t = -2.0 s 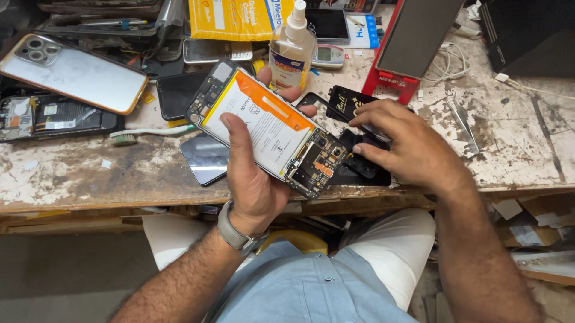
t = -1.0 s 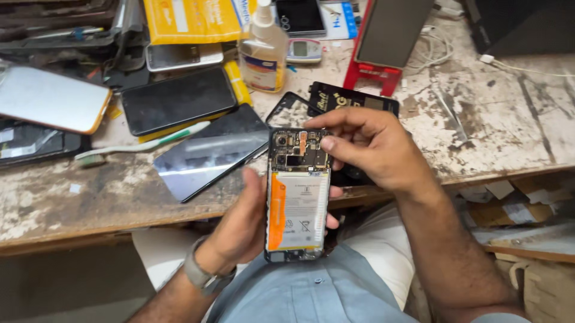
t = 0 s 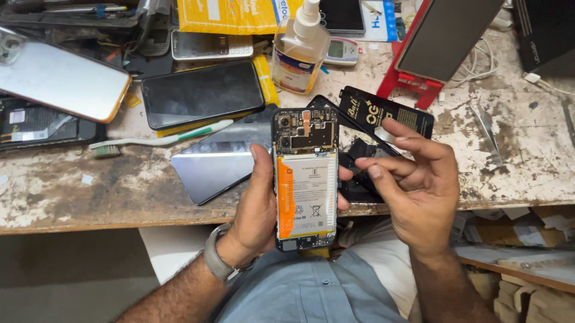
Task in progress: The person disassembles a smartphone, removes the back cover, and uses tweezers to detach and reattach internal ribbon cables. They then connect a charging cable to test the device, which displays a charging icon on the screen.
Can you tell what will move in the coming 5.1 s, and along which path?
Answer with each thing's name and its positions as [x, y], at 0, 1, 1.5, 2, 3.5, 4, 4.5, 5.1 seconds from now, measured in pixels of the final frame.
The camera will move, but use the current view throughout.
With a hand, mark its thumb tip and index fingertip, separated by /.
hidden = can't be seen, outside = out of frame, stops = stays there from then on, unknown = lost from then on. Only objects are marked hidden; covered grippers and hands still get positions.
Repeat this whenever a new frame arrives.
opened smartphone with orange and white battery: [305, 179] [311, 183] [319, 192] [330, 198] [334, 203] [335, 204] [327, 200] [327, 199]
left hand: [252, 146]/[336, 160] [298, 161]/[330, 156] [305, 170]/[333, 164] [331, 191]/[336, 167] [338, 194]/[342, 170] [337, 197]/[343, 169] [326, 193]/[336, 166] [328, 190]/[333, 164]
right hand: [377, 168]/[403, 141] [371, 173]/[378, 164] [374, 178]/[384, 167] [349, 181]/[353, 169] [350, 183]/[356, 173] [345, 180]/[372, 172] [368, 175]/[378, 161] [359, 183]/[363, 172]

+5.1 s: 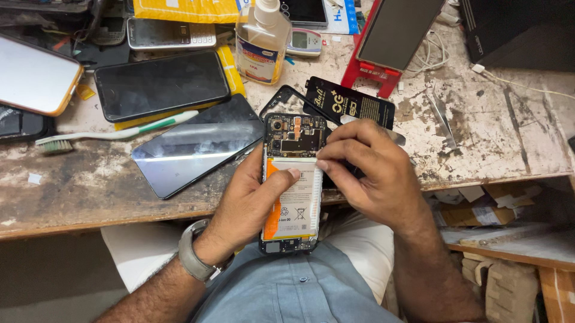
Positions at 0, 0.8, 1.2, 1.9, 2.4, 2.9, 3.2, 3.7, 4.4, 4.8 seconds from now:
opened smartphone with orange and white battery: [293, 183] [293, 179] [299, 181] stops
left hand: [293, 173]/[298, 150] [294, 159]/[304, 154] [301, 159]/[311, 154] [303, 170]/[308, 156] [305, 171]/[309, 155] [308, 172]/[311, 158] [308, 173]/[312, 159] [306, 169]/[311, 152] stops
right hand: [321, 165]/[323, 155] [323, 153]/[329, 150] [329, 165]/[336, 155] [330, 159]/[332, 151] [324, 175]/[309, 158] [325, 169]/[321, 158] [331, 169]/[323, 156] [333, 160]/[327, 147] [326, 161]/[323, 146] [320, 160]/[322, 146]

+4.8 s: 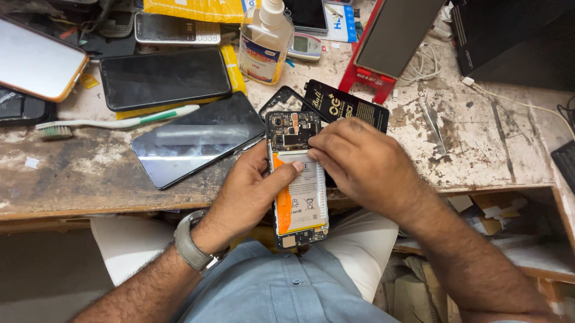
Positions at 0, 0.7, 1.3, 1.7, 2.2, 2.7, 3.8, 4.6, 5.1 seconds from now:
opened smartphone with orange and white battery: [296, 179] [298, 177] [297, 176] [297, 176] [298, 181] [296, 179] [261, 187] [285, 183] [292, 189]
curved metal tweezers: [434, 128] [434, 128] [434, 128] [434, 128] [434, 128] [434, 128] [434, 128] [399, 157] [375, 177]
left hand: [299, 167]/[304, 151] [297, 164]/[303, 146] [296, 162]/[302, 146] [296, 163]/[303, 145] [289, 152]/[303, 154] [286, 145]/[302, 149] [245, 155]/[262, 153] [273, 153]/[290, 154] [286, 161]/[301, 163]
right hand: [314, 157]/[317, 144] [317, 154]/[312, 138] [315, 153]/[310, 139] [313, 152]/[312, 141] [313, 156]/[317, 146] [335, 148]/[324, 134] [409, 156]/[409, 145] [427, 121]/[435, 116] [378, 186]/[375, 169]

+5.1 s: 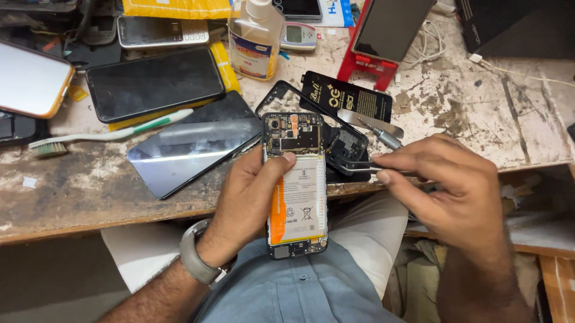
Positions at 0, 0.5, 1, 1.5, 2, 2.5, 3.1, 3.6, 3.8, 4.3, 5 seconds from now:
curved metal tweezers: [382, 169] [369, 173] [365, 167] [363, 164] [364, 172] [359, 168] [417, 118] [349, 177] [346, 185] [355, 190] [348, 182]
left hand: [288, 157]/[304, 157] [294, 165]/[304, 162] [294, 166]/[306, 164] [297, 168]/[307, 168] [298, 170]/[306, 171] [303, 170]/[312, 173] [293, 163]/[306, 167] [300, 161]/[309, 165] stops
right hand: [385, 177]/[382, 159] [365, 181]/[363, 162] [367, 175]/[362, 160] [366, 165]/[359, 159] [367, 184]/[366, 172] [359, 168]/[352, 163] [427, 112]/[409, 91] [341, 182]/[330, 162] [342, 178]/[329, 162] [336, 173]/[334, 161] [332, 163]/[334, 156]

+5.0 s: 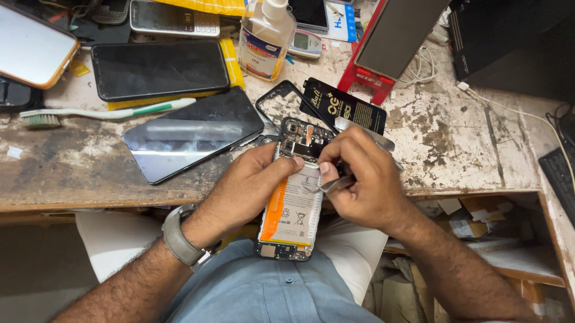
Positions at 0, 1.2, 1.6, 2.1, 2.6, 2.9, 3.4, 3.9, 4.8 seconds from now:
opened smartphone with orange and white battery: [295, 189] [294, 189] [292, 185] [289, 180] [290, 176] [290, 174] [291, 172] [291, 178] [293, 172]
curved metal tweezers: [341, 183] [360, 179] [362, 182] [348, 179] [348, 179] [342, 176] [342, 176] [342, 172] [348, 174]
left hand: [297, 162]/[304, 170] [294, 161]/[303, 166] [284, 159]/[297, 157] [281, 160]/[293, 157] [281, 156]/[296, 150] [282, 158]/[294, 151] [285, 161]/[293, 155] stops
right hand: [326, 166]/[328, 159] [354, 189]/[357, 171] [346, 187]/[355, 162] [336, 186]/[345, 165] [340, 182]/[351, 164] [330, 177]/[339, 161] [331, 175]/[340, 163] [340, 171]/[339, 168] [337, 171]/[341, 165]

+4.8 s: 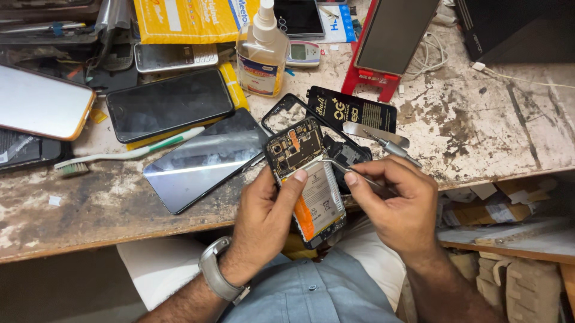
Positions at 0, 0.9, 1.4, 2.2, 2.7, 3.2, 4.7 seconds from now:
curved metal tweezers: [363, 178] [364, 159] [338, 148] [329, 143] [328, 133] [328, 132] [317, 135]
right hand: [351, 176]/[354, 169] [369, 166]/[367, 155] [338, 167]/[325, 158] [332, 167]/[326, 154] [333, 163]/[327, 148] [331, 162]/[330, 150] [328, 161]/[325, 148]

